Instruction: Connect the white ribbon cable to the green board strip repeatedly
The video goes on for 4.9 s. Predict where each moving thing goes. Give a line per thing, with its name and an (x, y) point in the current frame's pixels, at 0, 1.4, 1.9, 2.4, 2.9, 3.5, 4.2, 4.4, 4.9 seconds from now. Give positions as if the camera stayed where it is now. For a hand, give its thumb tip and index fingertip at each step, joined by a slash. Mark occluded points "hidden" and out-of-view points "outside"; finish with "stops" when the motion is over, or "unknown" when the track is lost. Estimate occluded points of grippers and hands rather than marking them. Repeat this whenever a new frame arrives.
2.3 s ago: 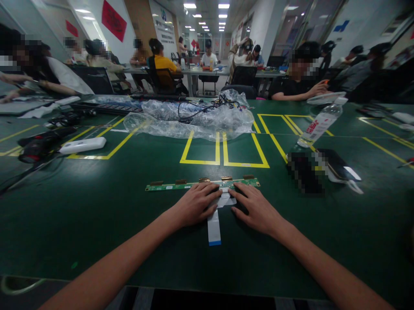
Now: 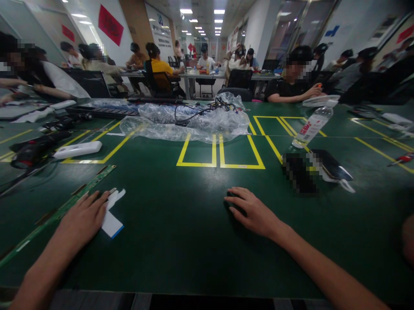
long green circuit board strip: (67, 206) (67, 206) (67, 206) (67, 206) (129, 195) (197, 184) stops

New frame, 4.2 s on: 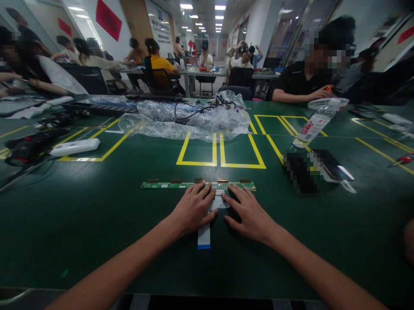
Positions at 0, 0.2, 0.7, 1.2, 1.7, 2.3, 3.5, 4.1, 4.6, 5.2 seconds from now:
long green circuit board strip: (199, 185) (198, 186) (198, 186) (197, 188) (198, 186) (192, 191) hidden (62, 200) stops
white ribbon cable with blue tip: (206, 219) (206, 219) (206, 218) (206, 218) (206, 217) (206, 224) hidden (197, 216) (211, 215) (209, 218)
right hand: (226, 218)/(221, 194) (227, 217)/(221, 194) (229, 214)/(223, 193) (229, 211)/(223, 194) (229, 211)/(223, 192) (231, 210)/(224, 194) (234, 207)/(226, 194) (234, 208)/(227, 192) (232, 211)/(228, 189) (232, 213)/(227, 193)

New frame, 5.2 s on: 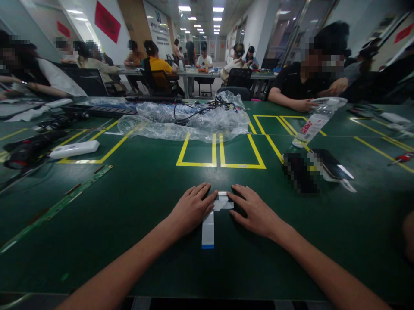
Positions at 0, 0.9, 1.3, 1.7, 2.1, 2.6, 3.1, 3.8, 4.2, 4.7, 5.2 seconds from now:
long green circuit board strip: (64, 202) (64, 202) (64, 202) (60, 209) (136, 199) (198, 185) (203, 186) stops
left hand: (212, 206)/(218, 191) (205, 203)/(209, 189) (157, 193)/(157, 180) (95, 208)/(86, 200) (172, 214)/(171, 194) (224, 210)/(224, 191) (215, 207)/(223, 197) (216, 208)/(223, 195) (217, 209)/(223, 196) (217, 207)/(223, 195) (217, 205)/(223, 194)

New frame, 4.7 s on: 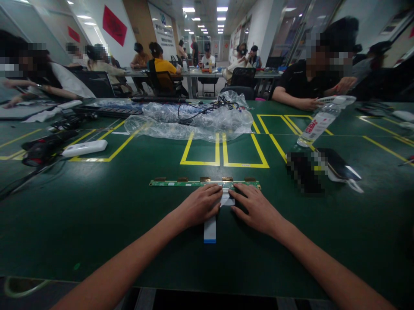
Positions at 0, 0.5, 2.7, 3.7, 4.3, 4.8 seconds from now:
long green circuit board strip: (205, 183) (205, 185) (71, 205) stops
white ribbon cable with blue tip: (212, 215) (212, 217) (115, 202) (215, 214) stops
left hand: (220, 205)/(226, 193) (220, 202)/(226, 192) (112, 198)/(109, 190) (216, 206)/(226, 193) (214, 206)/(224, 194) (166, 187)/(163, 174)

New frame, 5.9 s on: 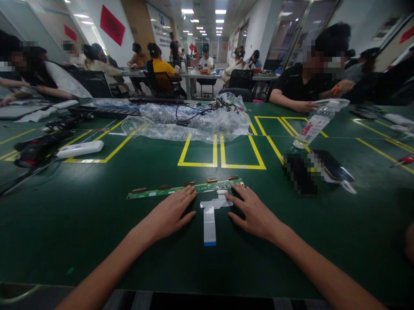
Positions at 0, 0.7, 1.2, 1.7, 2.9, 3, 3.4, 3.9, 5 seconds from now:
long green circuit board strip: (187, 189) (201, 186) (201, 186) (201, 186) (200, 188) (200, 187) (200, 187) (197, 187) (157, 202)
white ribbon cable with blue tip: (210, 216) (208, 215) (210, 215) (211, 216) (213, 216) (212, 216) (212, 216) (210, 218) (186, 224)
left hand: (194, 214)/(197, 193) (208, 208)/(213, 191) (210, 210)/(216, 191) (212, 211)/(218, 193) (212, 211)/(218, 193) (212, 211)/(218, 193) (213, 211)/(218, 192) (212, 209)/(217, 193) (185, 218)/(191, 198)
right hand: (231, 216)/(225, 194) (232, 214)/(225, 196) (232, 212)/(224, 193) (232, 211)/(226, 192) (231, 210)/(226, 192) (231, 210)/(226, 192) (230, 210)/(226, 191) (231, 211)/(225, 193) (233, 207)/(226, 193)

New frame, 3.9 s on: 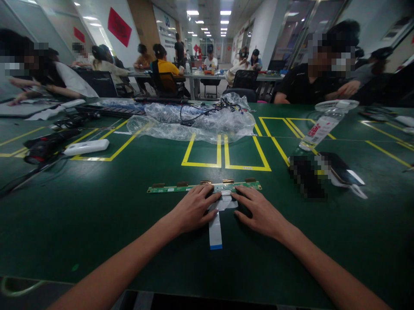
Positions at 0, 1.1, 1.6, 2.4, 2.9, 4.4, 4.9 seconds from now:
long green circuit board strip: (204, 188) (164, 202) (72, 211) (63, 209) (63, 209) (63, 209) (105, 215)
white ribbon cable with blue tip: (215, 219) (191, 224) (106, 206) (117, 204) (215, 218) (219, 217) (219, 217)
left hand: (217, 210)/(222, 193) (190, 218)/(195, 198) (98, 203)/(95, 194) (112, 199)/(113, 190) (211, 211)/(227, 199) unknown

